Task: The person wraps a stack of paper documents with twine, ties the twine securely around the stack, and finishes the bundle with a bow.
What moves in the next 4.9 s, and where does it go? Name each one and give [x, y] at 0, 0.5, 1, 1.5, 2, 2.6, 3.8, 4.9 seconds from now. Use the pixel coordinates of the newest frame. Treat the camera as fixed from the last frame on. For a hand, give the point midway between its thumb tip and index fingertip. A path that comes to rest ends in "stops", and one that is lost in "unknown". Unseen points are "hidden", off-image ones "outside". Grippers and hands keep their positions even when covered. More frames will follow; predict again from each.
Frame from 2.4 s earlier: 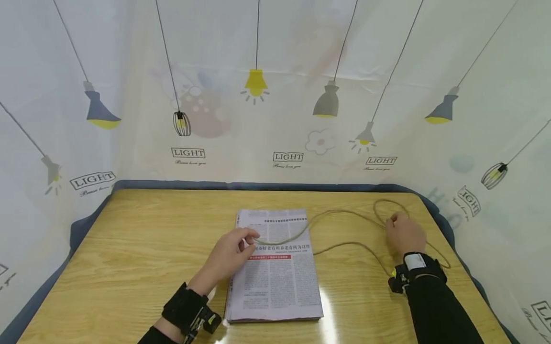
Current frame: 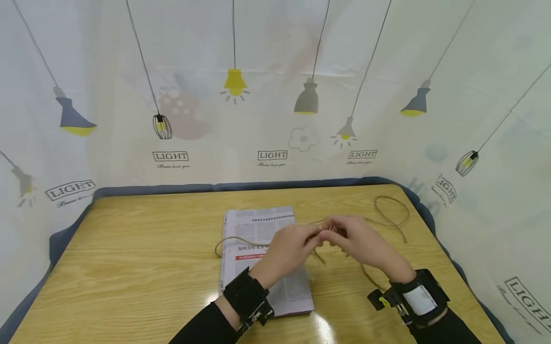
length of brown twine: [322, 226] [320, 220] [323, 221] [317, 238] [313, 223] [313, 223] [289, 238] [298, 217]
left hand: [322, 234] [291, 214] [286, 216] [317, 212] [289, 213] [295, 233] unknown
right hand: [320, 232] [341, 226] [367, 209] [320, 212] [371, 212] [358, 161] [264, 205] [256, 235]

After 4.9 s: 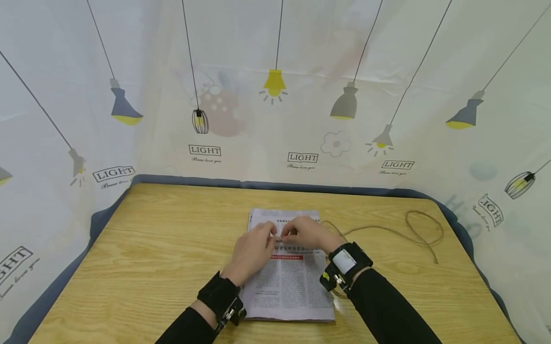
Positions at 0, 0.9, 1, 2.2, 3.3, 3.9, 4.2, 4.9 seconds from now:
length of brown twine: [325, 223] [318, 238] [318, 240] [303, 250] [293, 246] [288, 249] stops
left hand: [277, 232] [275, 229] [273, 231] [239, 250] [184, 258] [251, 252] [245, 248] [243, 253]
right hand: [281, 236] [337, 226] [342, 224] [330, 232] [343, 235] [310, 251] [312, 249] [314, 242]

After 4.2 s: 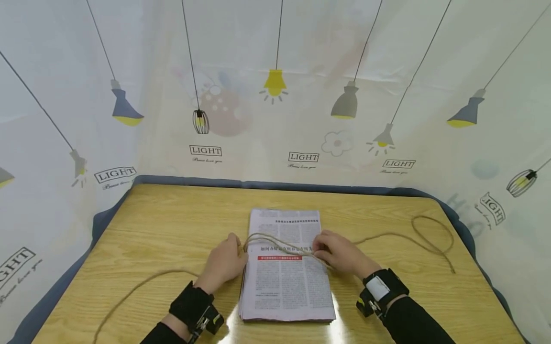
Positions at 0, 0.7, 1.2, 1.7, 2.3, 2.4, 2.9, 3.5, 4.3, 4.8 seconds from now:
left hand: [246, 248] [244, 253] [218, 259] [195, 259] [223, 254] [237, 252] [247, 263] [261, 293] [234, 229] [237, 224]
right hand: [313, 248] [315, 242] [325, 234] [329, 238] [323, 229] [321, 227] [321, 223] [319, 222] [342, 253] [332, 268]

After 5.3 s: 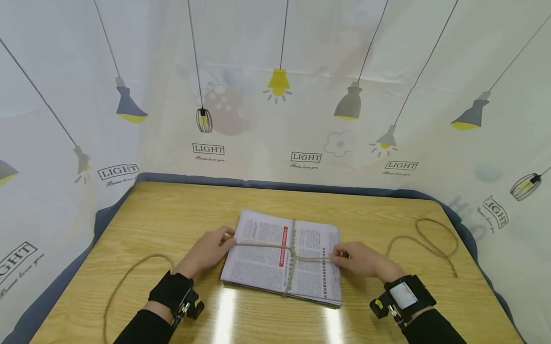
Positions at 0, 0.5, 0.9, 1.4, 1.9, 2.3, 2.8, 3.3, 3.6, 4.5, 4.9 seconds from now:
stack of newspapers: [286, 256] [288, 258] [288, 258] [288, 258] [288, 258] [288, 258] [288, 257] [287, 260] [289, 259] [290, 250] [300, 222]
length of brown twine: [293, 251] [294, 253] [293, 253] [293, 254] [293, 254] [293, 254] [293, 253] [292, 254] [292, 255] [296, 249] [308, 218]
left hand: [240, 233] [236, 243] [233, 239] [235, 242] [240, 235] [241, 236] [242, 229] [245, 237] [244, 237] [246, 238] [246, 222]
right hand: [332, 258] [332, 247] [337, 252] [339, 255] [340, 248] [338, 249] [338, 248] [335, 253] [337, 251] [341, 241] [350, 220]

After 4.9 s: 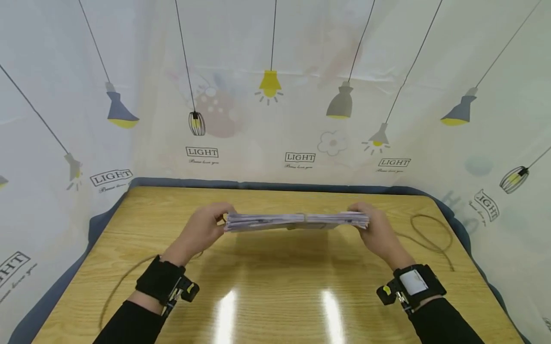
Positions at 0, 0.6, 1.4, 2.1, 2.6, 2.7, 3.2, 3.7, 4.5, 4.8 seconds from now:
stack of newspapers: [295, 222] [291, 260] [284, 262] stops
length of brown twine: [303, 218] [294, 259] [292, 261] [286, 261] [286, 261] [286, 261] [286, 262] [286, 262] [286, 258] [284, 241]
left hand: [242, 224] [241, 249] [230, 248] [203, 243] [199, 252] [201, 251] [202, 235] [196, 213] [263, 204] [258, 204]
right hand: [345, 218] [338, 248] [333, 248] [329, 248] [339, 233] [340, 234] [339, 237] [339, 236] [280, 215] [289, 208]

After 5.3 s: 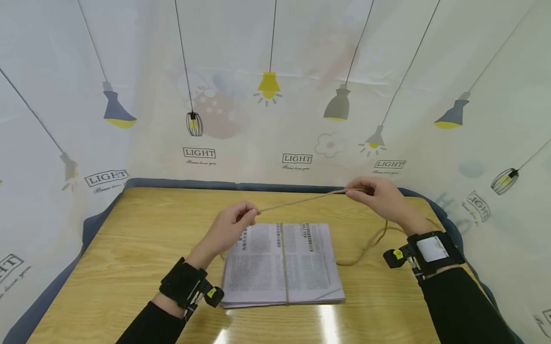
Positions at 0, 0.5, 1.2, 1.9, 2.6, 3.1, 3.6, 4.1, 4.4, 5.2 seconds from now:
left hand: [260, 212] [263, 227] [243, 238] [240, 238] [241, 236] [246, 238] [247, 239] [247, 241] [246, 241] [262, 240]
right hand: [344, 192] [391, 203] [391, 201] [384, 218] [398, 249] [403, 241] [410, 246] [418, 229] [412, 232] [399, 235]

